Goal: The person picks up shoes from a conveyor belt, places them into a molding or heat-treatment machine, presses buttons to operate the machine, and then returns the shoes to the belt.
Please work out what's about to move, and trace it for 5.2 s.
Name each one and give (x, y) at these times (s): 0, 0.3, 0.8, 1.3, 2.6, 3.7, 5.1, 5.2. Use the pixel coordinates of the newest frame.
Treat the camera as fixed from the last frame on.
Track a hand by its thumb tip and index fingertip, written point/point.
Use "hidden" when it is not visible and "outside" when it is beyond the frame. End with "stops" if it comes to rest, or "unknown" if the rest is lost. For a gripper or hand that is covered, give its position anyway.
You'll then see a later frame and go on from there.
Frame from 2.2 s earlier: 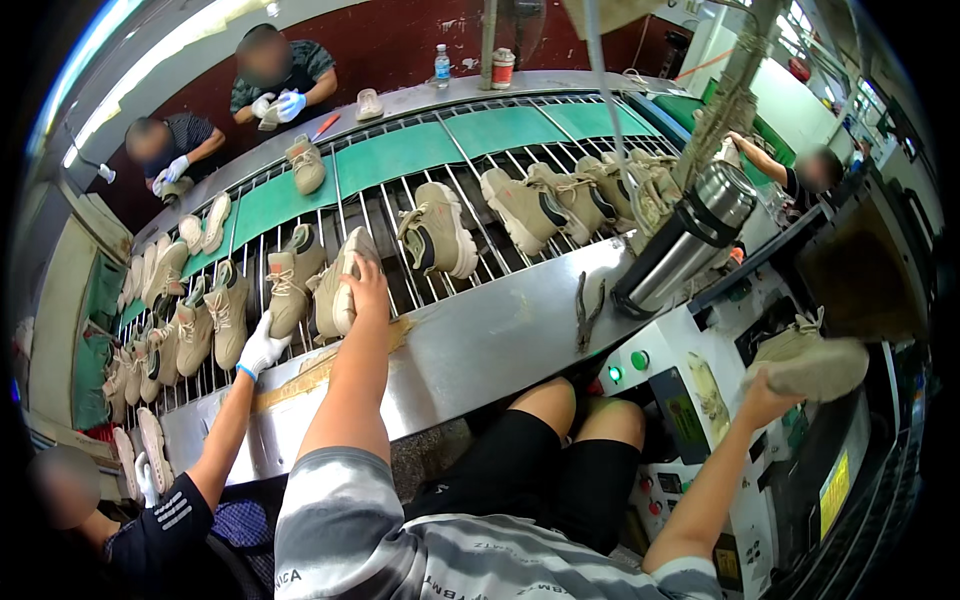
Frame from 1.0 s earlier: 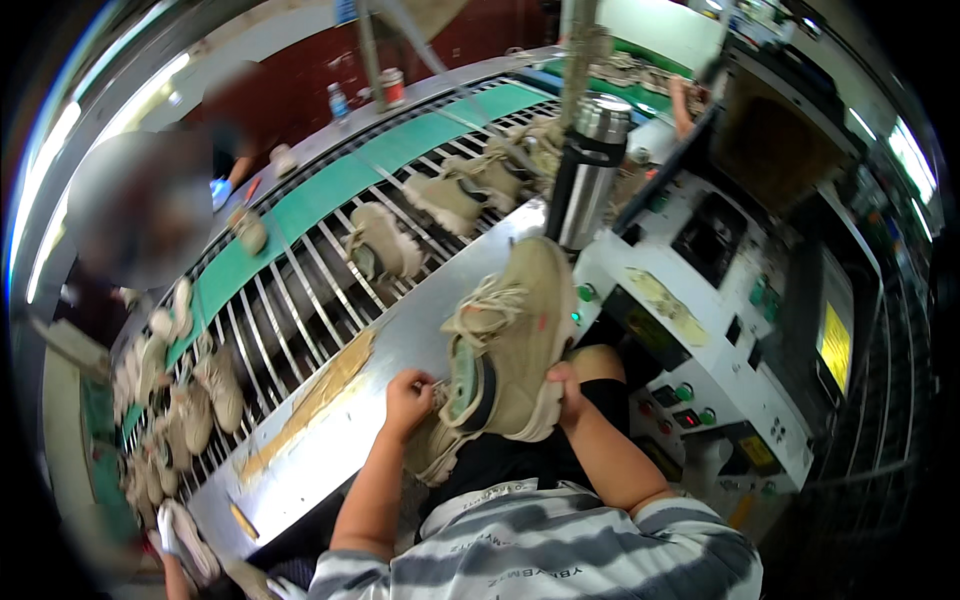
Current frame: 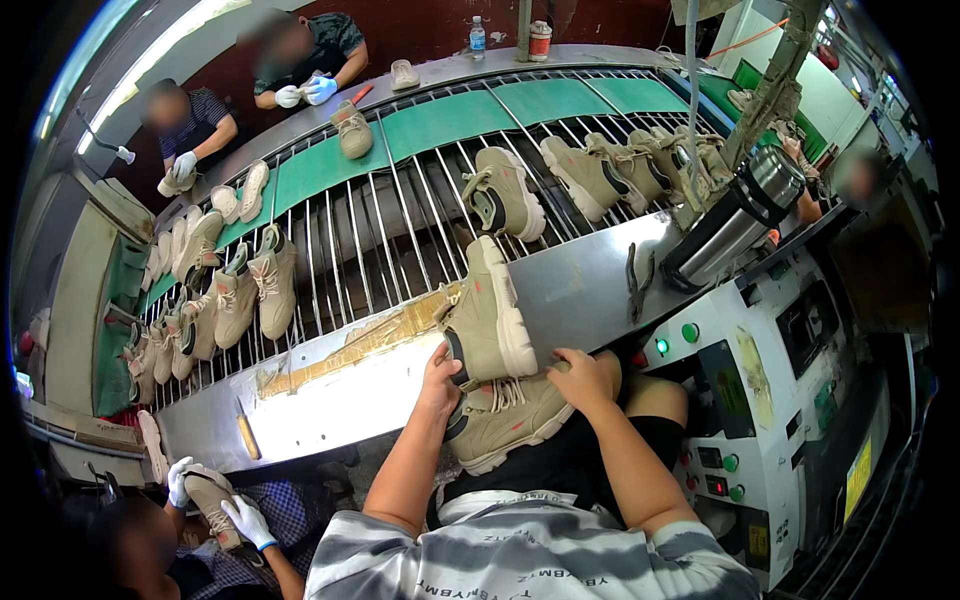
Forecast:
beige lace-up sneaker: (486, 315) (443, 261) (439, 217) (445, 225) stops
beige lace-up sneaker: (507, 420) (503, 417) (504, 418) (501, 417) (645, 389) (819, 320) (794, 336) hidden
beige lace-up sneaker: hidden hidden hidden hidden (846, 463) (846, 463) (863, 484) (841, 510)
left hand: (459, 364)/(461, 335) (409, 298)/(413, 280) (440, 232)/(408, 223) (428, 427)/(420, 412) (618, 409)/(622, 369) (657, 383)/(661, 385) (653, 389)/(647, 391) (662, 402)/(654, 400)
right hand: (549, 370)/(561, 349) (552, 371)/(561, 358) (551, 379)/(561, 366) (548, 376)/(557, 362) (667, 445)/(709, 386) (817, 302)/(838, 310) (838, 481)/(850, 503) (826, 494)/(831, 505)

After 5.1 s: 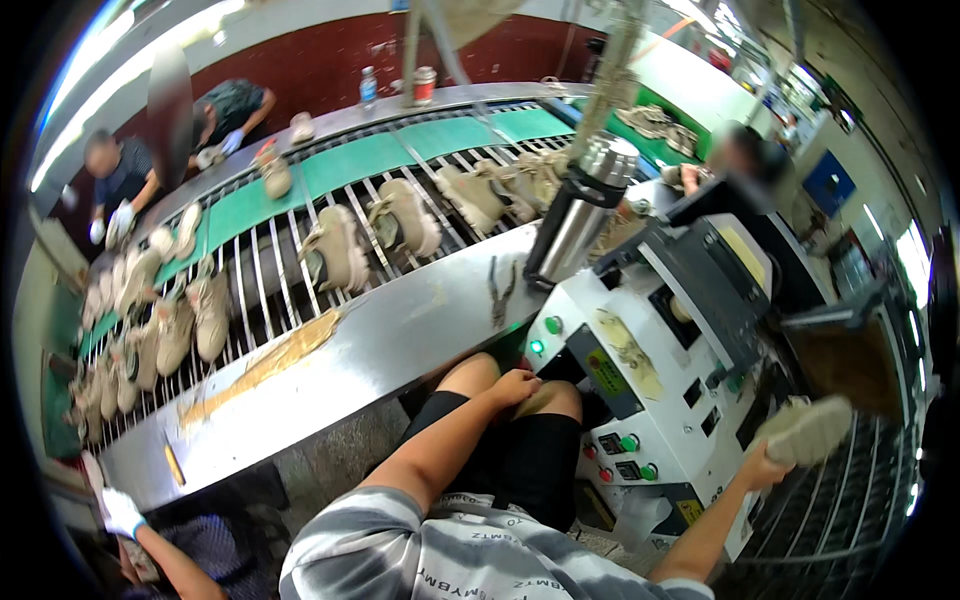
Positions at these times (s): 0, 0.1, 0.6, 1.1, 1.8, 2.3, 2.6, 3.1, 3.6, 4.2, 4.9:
beige lace-up sneaker: (802, 432) (784, 463) (522, 326) (266, 289) (304, 266) stops
left hand: (538, 381)/(536, 385) (545, 389)/(541, 391) (423, 366)/(456, 345) (264, 296)/(251, 301) (492, 396)/(494, 383) (610, 537)/(618, 532) (601, 521)/(605, 518) (581, 523)/(589, 523) (540, 501)/(546, 495) (357, 456)/(354, 444) (148, 291)/(151, 292)
right hand: (770, 436)/(794, 453) (758, 451)/(770, 460) (528, 398)/(532, 368) (497, 389)/(502, 383) (517, 379)/(516, 380) (522, 370)/(514, 374) (527, 367)/(517, 370) (514, 366)/(505, 371) (511, 349)/(503, 354) (293, 301)/(296, 297) (249, 359)/(256, 359)

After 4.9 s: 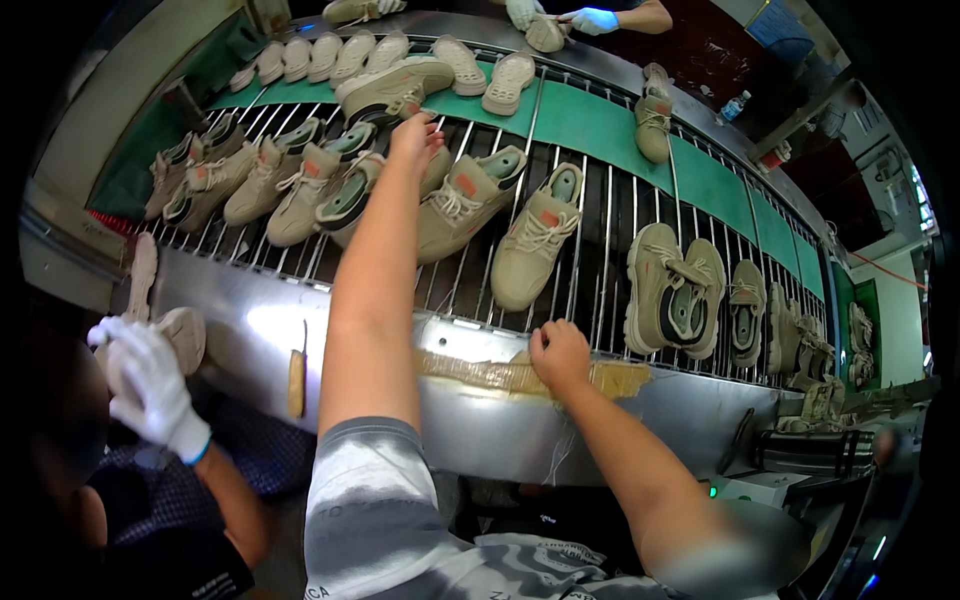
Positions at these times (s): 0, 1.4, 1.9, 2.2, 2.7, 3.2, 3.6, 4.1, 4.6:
beige lace-up sneaker: (394, 87) (724, 300) outside outside outside outside stops
left hand: (427, 115)/(430, 119) (733, 247)/(729, 256) outside outside (720, 503)/(709, 500) (684, 446)/(674, 445) (682, 449)/(670, 450) (686, 537)/(679, 533) outside
right hand: (538, 334)/(546, 339) (538, 336)/(549, 323) (661, 597)/(686, 577) outside outside outside outside outside outside

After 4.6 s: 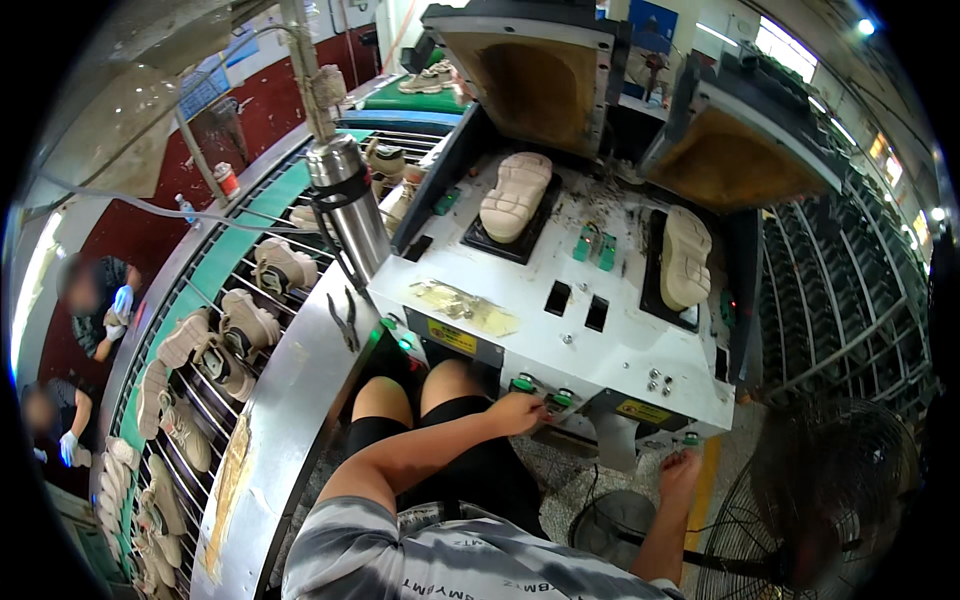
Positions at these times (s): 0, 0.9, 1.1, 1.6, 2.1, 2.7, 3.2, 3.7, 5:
beige lace-up sneaker: (514, 196) (544, 193) (539, 193) (546, 223) (258, 399) (217, 394) (207, 383) (221, 388) (221, 388)
beige lace-up sneaker: (183, 339) (183, 339) (183, 339) (183, 339) (183, 339) (183, 339) (183, 339) (189, 335) (292, 381)
left hand: (543, 411)/(541, 413) (298, 464)/(298, 465) (298, 465)/(299, 467) (294, 460)/(296, 462) (227, 473)/(240, 437) (217, 397)/(204, 410) (213, 380)/(190, 388) (190, 320)/(192, 345) (270, 415)/(305, 390)
right hand: (687, 450)/(685, 459) (512, 194)/(559, 177) (513, 193)/(556, 177) (494, 249)/(527, 232) (262, 434)/(263, 414) (345, 444)/(343, 432) (348, 417)/(348, 410) (291, 387)/(293, 385) (326, 382)/(296, 372)

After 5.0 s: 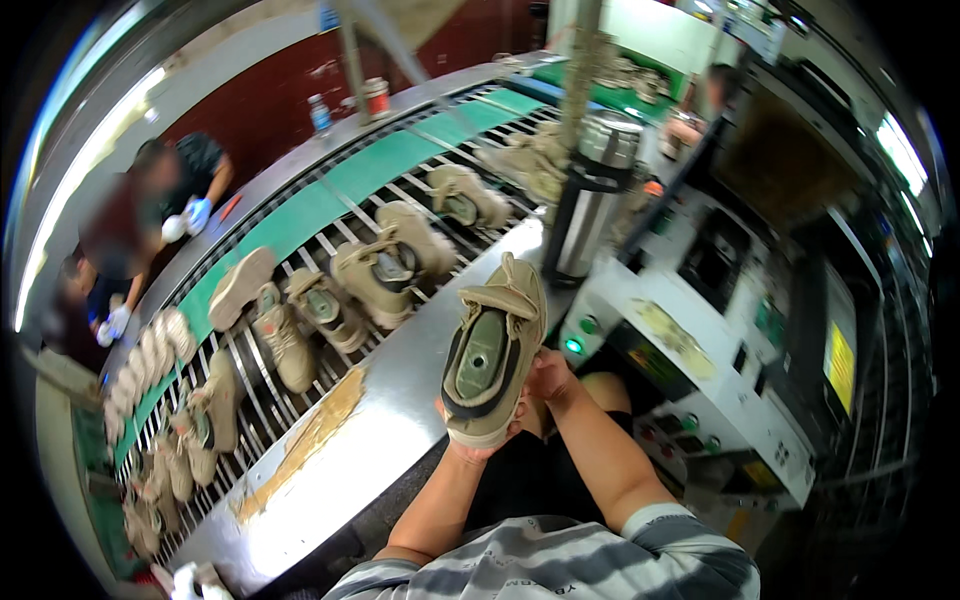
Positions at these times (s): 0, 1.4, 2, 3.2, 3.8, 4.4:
beige lace-up sneaker: hidden (818, 351) (826, 347) (831, 409) (427, 350) (302, 330)
beige lace-up sneaker: (492, 352) (728, 249) (721, 245) hidden hidden hidden
left hand: (447, 383)/(510, 368) (578, 379)/(582, 380) (581, 349)/(568, 321) (592, 405)/(594, 405) (370, 438)/(386, 391) (321, 352)/(290, 358)
right hand: (539, 366)/(504, 344) (723, 236)/(748, 232) (800, 349)/(822, 336) (803, 407)/(814, 407) (466, 451)/(458, 415) (629, 439)/(629, 438)

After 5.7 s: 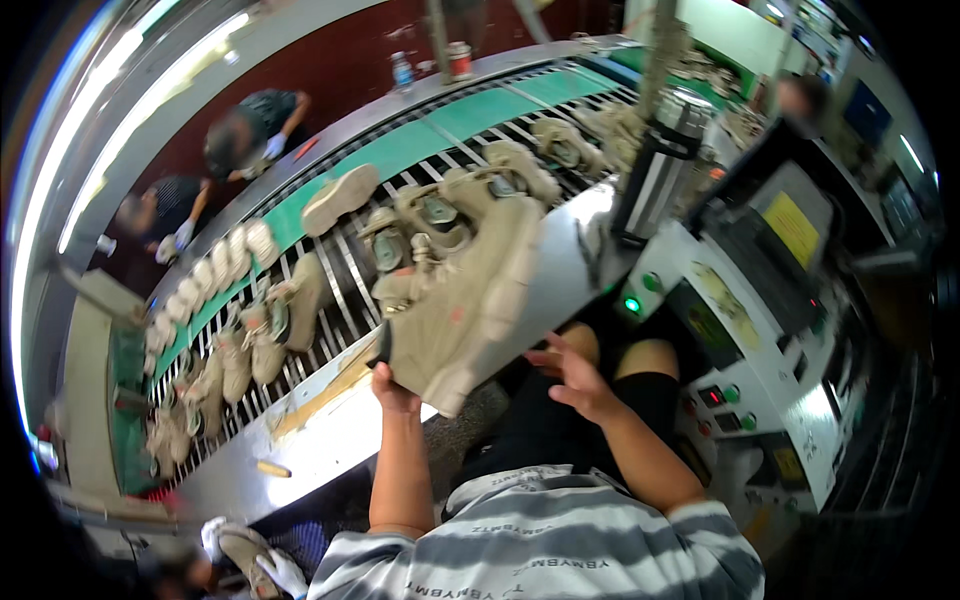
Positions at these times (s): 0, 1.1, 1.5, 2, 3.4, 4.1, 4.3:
beige lace-up sneaker: (458, 307) (859, 356) (852, 353) (851, 350) hidden hidden hidden
left hand: (382, 367)/(404, 326) (611, 332)/(616, 336) (645, 362)/(647, 362) (721, 416)/(720, 421) (517, 329)/(519, 328) stops
right hand: (547, 392)/(546, 335) (868, 346)/(882, 354) (851, 368)/(862, 368) (784, 506)/(774, 503) (717, 282)/(723, 275) (783, 214)/(803, 211) (794, 217)/(807, 214)

